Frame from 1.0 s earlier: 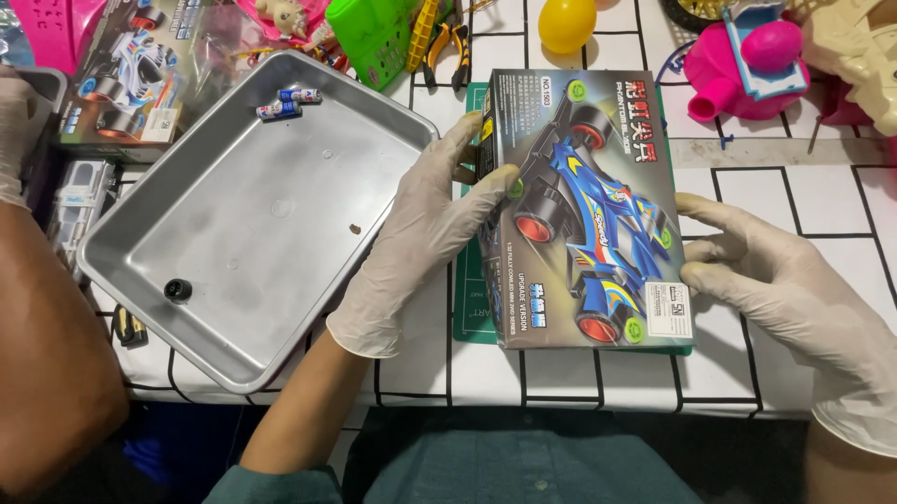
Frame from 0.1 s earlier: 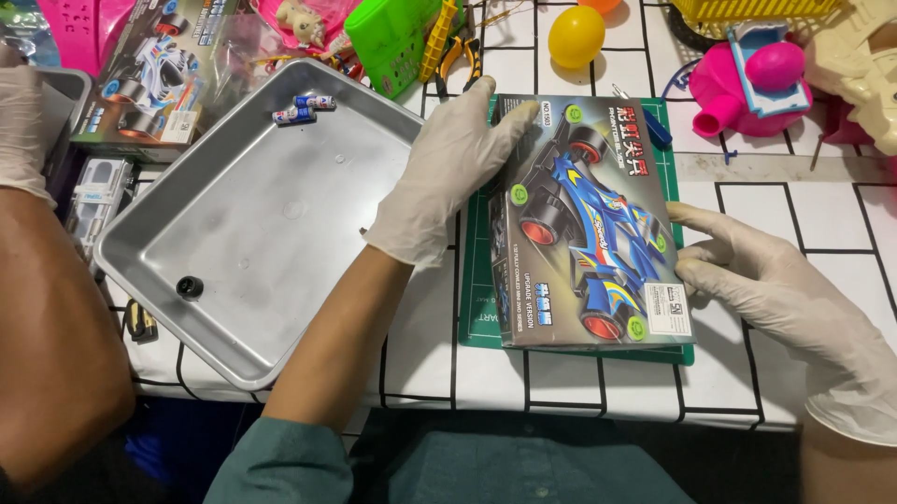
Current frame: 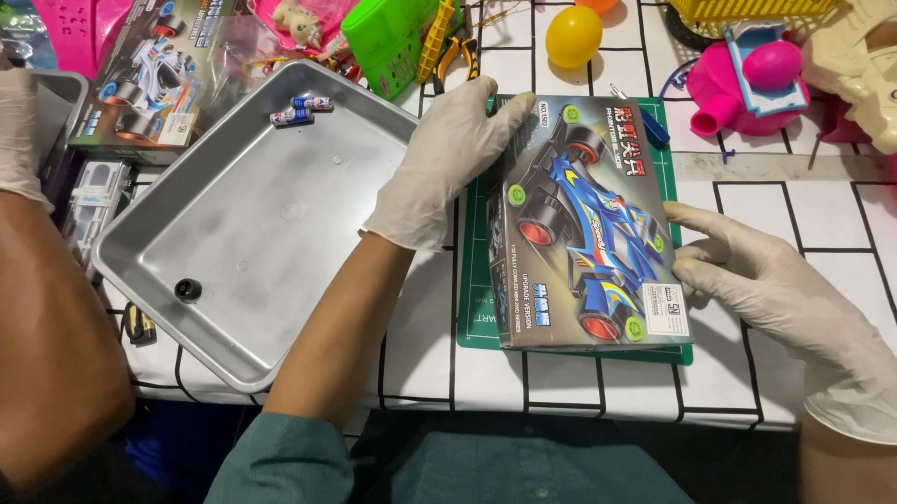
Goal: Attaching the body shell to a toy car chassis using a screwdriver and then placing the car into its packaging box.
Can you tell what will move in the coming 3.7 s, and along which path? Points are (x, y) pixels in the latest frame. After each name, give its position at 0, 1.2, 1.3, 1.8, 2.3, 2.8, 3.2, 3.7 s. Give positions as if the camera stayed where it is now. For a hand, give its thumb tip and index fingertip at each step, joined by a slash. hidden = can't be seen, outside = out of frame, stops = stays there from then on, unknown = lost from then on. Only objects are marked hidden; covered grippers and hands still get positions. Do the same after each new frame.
toy car box lid with blue race car picture: (587, 217) (582, 223) (584, 223) (581, 225) (580, 229) (578, 228) (576, 229) (578, 239)
left hand: (530, 94)/(492, 117) (543, 125)/(499, 95) (575, 165)/(522, 93) (593, 251)/(563, 171) (594, 255)/(564, 175) (587, 253)/(565, 174) (585, 254)/(564, 174) (566, 259)/(541, 177)
right hand: (681, 265)/(664, 209) (673, 264)/(656, 212) (682, 254)/(672, 204) (606, 248)/(605, 171) (591, 262)/(603, 175) (592, 257)/(603, 175) (592, 257)/(601, 176) (634, 262)/(642, 171)

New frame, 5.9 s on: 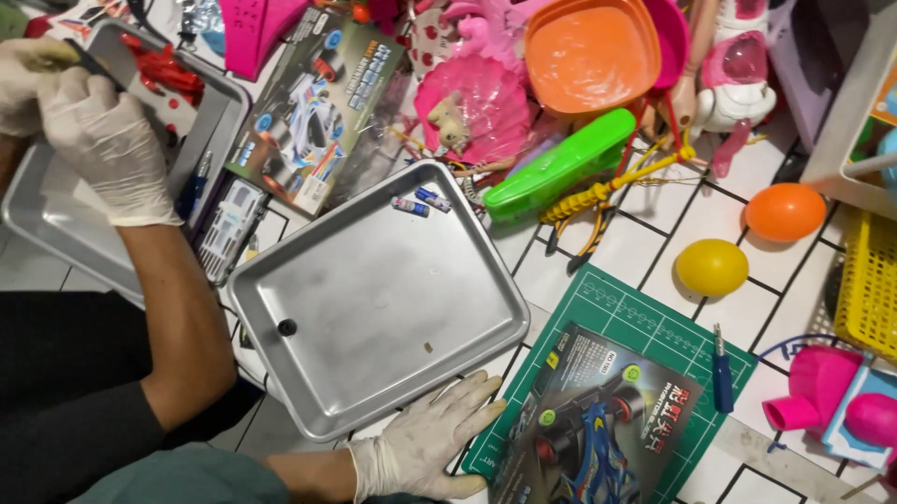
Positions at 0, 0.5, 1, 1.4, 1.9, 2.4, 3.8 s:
left hand: (483, 484)/(503, 401) (484, 490)/(500, 400) (491, 496)/(503, 409) (492, 501)/(505, 420) (492, 498)/(506, 419) (495, 485)/(520, 420) (492, 495)/(513, 433)

